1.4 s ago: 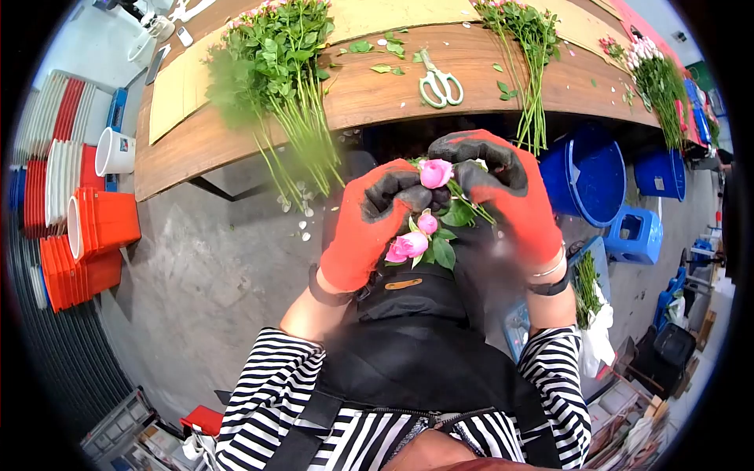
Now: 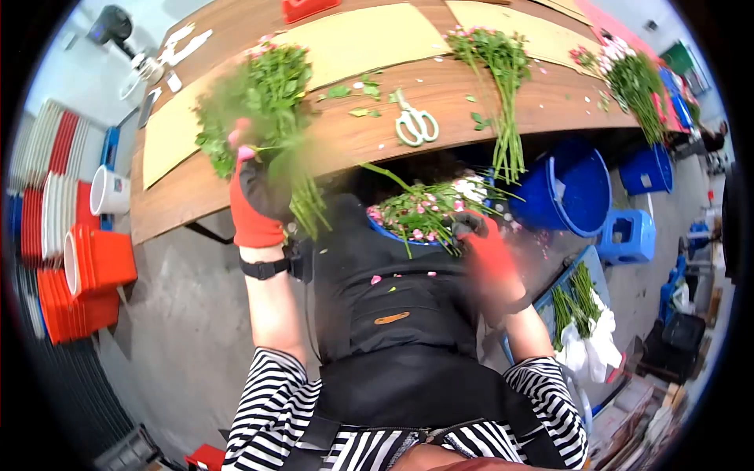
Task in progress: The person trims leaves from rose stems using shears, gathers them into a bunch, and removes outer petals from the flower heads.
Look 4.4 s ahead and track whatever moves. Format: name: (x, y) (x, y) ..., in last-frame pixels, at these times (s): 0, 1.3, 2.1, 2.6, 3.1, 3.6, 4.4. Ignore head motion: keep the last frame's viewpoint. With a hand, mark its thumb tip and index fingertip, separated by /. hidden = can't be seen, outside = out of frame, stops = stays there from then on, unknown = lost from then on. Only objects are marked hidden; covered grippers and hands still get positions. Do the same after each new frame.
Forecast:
pink rose stem with three blooms: (277, 144) (350, 164) (376, 184) (262, 141) (503, 72) hidden hidden
large bunch of leafy pink roses: (265, 106) (265, 106) (265, 106) (265, 106) (265, 106) (247, 121) (234, 114)
left hand: (284, 148)/(277, 123) (355, 208)/(329, 176) (374, 225)/(357, 190) (272, 142)/(268, 121) (291, 180)/(289, 165) (313, 189)/(290, 177) (271, 193)/(271, 186)
right hand: (457, 236)/(454, 217) (445, 206)/(435, 171) (415, 195)/(413, 178) (416, 255)/(411, 220) (519, 136)/(528, 125) (351, 191)/(353, 174) (320, 188)/(332, 156)

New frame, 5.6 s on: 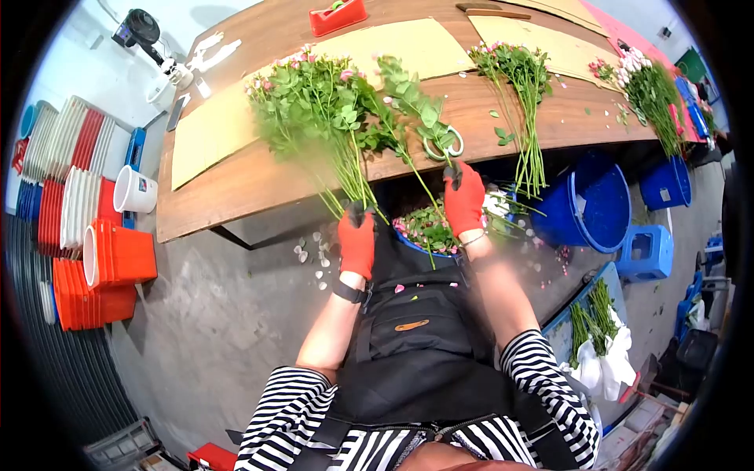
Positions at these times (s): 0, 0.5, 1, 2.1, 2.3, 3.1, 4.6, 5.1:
pink rose stem with five blooms: (415, 104) (348, 140) (371, 171) (330, 153) (352, 137) (362, 166) (340, 131) (313, 123)
left hand: (368, 211)/(359, 200) (333, 163)/(334, 150) (366, 192)/(358, 175) (357, 189)/(351, 180) (415, 226)/(414, 213) (385, 207)/(376, 185) (367, 187)/(356, 183) (332, 161)/(324, 153)
right hand: (449, 175)/(455, 161) (463, 244)/(464, 224) (406, 239)/(416, 189) (421, 229)/(416, 209) (432, 226)/(431, 208) (436, 250)/(437, 230) (367, 178)/(347, 143) (417, 231)/(420, 207)

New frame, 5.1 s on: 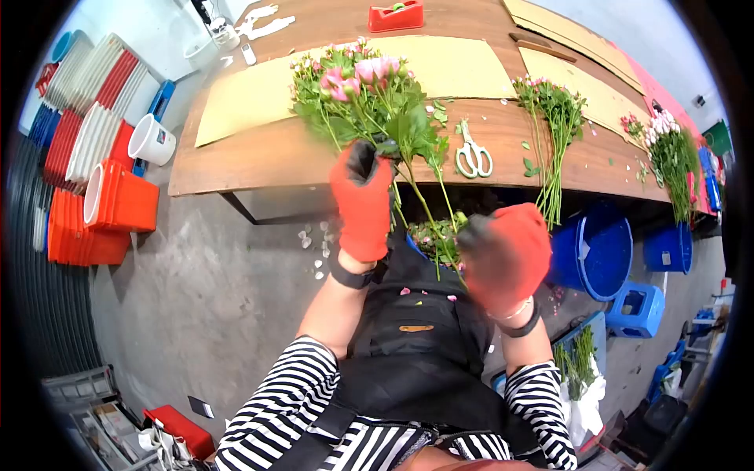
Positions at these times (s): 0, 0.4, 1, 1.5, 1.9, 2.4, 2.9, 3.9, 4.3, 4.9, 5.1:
pale green shears: (471, 152) (474, 152) (475, 169) (436, 249) (428, 254) (435, 255) (432, 270) (434, 267) (438, 269) (464, 228) (479, 244)
pink rose stem with five blooms: (377, 112) (388, 146) (378, 193) (364, 204) (367, 218) (364, 214) (371, 215) (378, 228) (381, 236) (422, 206) (430, 183)
left hand: (387, 153)/(380, 143) (390, 183)/(365, 158) (380, 219)/(370, 204) (375, 226)/(368, 212) (383, 239)/(356, 224) (379, 237)/(375, 223) (376, 238)/(361, 220) (380, 258)/(370, 232) (384, 263)/(379, 234) (414, 233)/(408, 226) (415, 212)/(408, 212)
right hand: (457, 234)/(470, 211) (483, 179)/(493, 162) (472, 182)/(476, 180) (428, 283)/(448, 246) (422, 289)/(442, 245) (427, 291)/(440, 251) (431, 307)/(444, 256) (430, 301)/(450, 259) (433, 298)/(454, 263) (483, 251)/(492, 230) (475, 273)/(491, 245)

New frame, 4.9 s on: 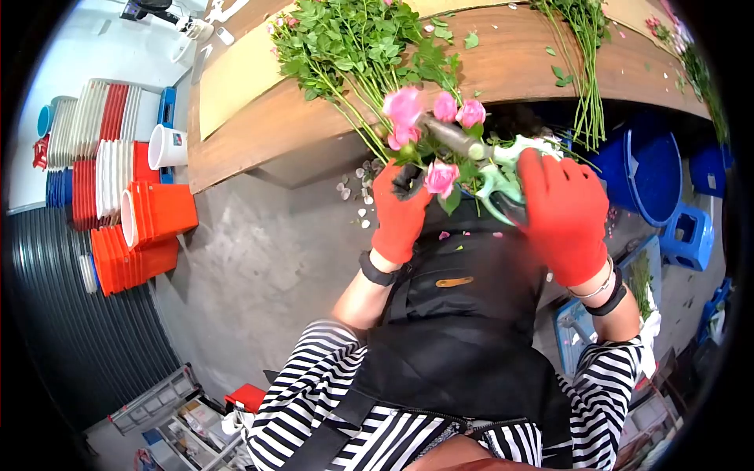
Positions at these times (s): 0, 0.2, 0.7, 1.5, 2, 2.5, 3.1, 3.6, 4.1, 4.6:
pale green shears: (485, 165) (509, 182) (496, 215) (498, 208) (484, 197) (503, 201) (499, 67) (502, 74) stops
pink rose stem with five blooms: (432, 141) (435, 112) (467, 107) (474, 106) (479, 109) (466, 104) (441, 142) (467, 225) (462, 210) (465, 226)
left hand: (429, 176)/(420, 169) (423, 151)/(416, 153) (449, 150)/(438, 135) (461, 152)/(436, 124) (460, 154)/(452, 137) (451, 147)/(440, 136) (436, 178)/(405, 157) (466, 214)/(471, 169) (460, 199)/(457, 167) (453, 221)/(462, 189)
right hand: (517, 191)/(524, 163) (511, 218)/(526, 181) (509, 249)/(493, 209) (503, 238)/(504, 197) (482, 235)/(507, 181) (499, 223)/(513, 176) (507, 72)/(522, 64) (474, 206)/(456, 168) (475, 201)/(476, 143) (486, 186)/(481, 161)

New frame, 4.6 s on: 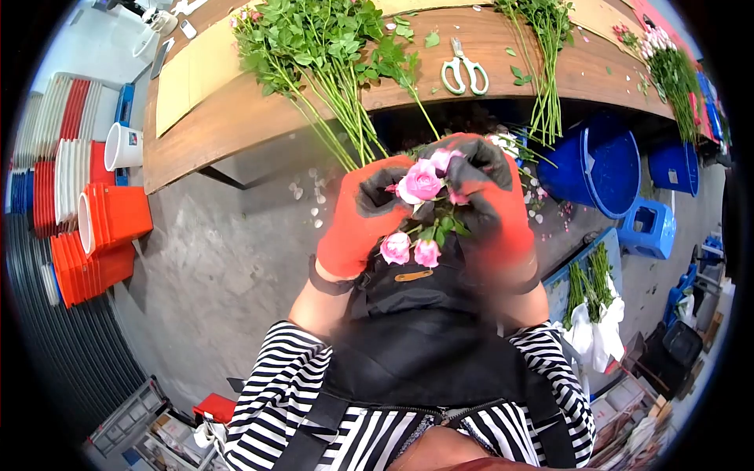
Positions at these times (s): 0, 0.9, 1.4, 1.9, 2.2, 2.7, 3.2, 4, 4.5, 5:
pink rose stem with five blooms: (424, 214) (435, 244) (441, 261) (429, 234) (421, 218) (409, 193) (446, 225) (455, 226) (445, 231) (460, 254)
left hand: (412, 209)/(421, 177) (416, 197)/(416, 170) (435, 226)/(445, 202) (401, 200)/(406, 169) (412, 205)/(411, 168) (395, 177)/(393, 156) (436, 213)/(448, 173) (444, 198)/(441, 175) (434, 193)/(439, 171) (440, 223)/(454, 202)
right hand: (445, 174)/(440, 150) (474, 139)/(484, 103) (472, 209)/(461, 164) (451, 190)/(447, 152) (439, 203)/(437, 161) (451, 201)/(444, 154) (452, 208)/(444, 171) (459, 201)/(467, 167) (474, 170)/(473, 132) (479, 202)/(469, 170)

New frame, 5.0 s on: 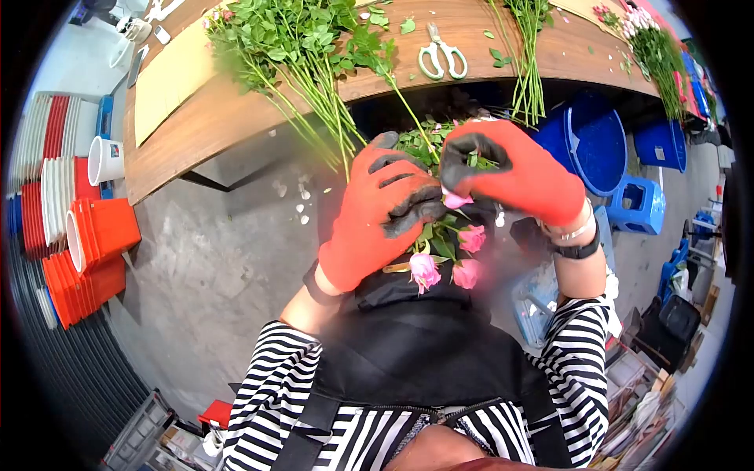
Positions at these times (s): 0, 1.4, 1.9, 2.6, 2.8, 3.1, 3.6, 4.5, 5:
pink rose stem with five blooms: (447, 241) (387, 178) (388, 171) (424, 175) (416, 178) (423, 187) (415, 196) stops
left hand: (424, 210)/(437, 188) (388, 168)/(377, 129) (370, 170)/(372, 137) (419, 166)/(423, 132) (403, 165)/(402, 140) (418, 172)/(417, 147) (419, 181)/(425, 157) (410, 175)/(414, 163) (413, 173)/(419, 156)
right hand: (463, 187)/(450, 154) (426, 198)/(435, 157) (430, 190)/(426, 162) (439, 178)/(437, 141) (467, 165)/(456, 117) (430, 179)/(437, 130) (465, 140)/(463, 108) (459, 173)/(447, 124) (433, 175)/(439, 143)

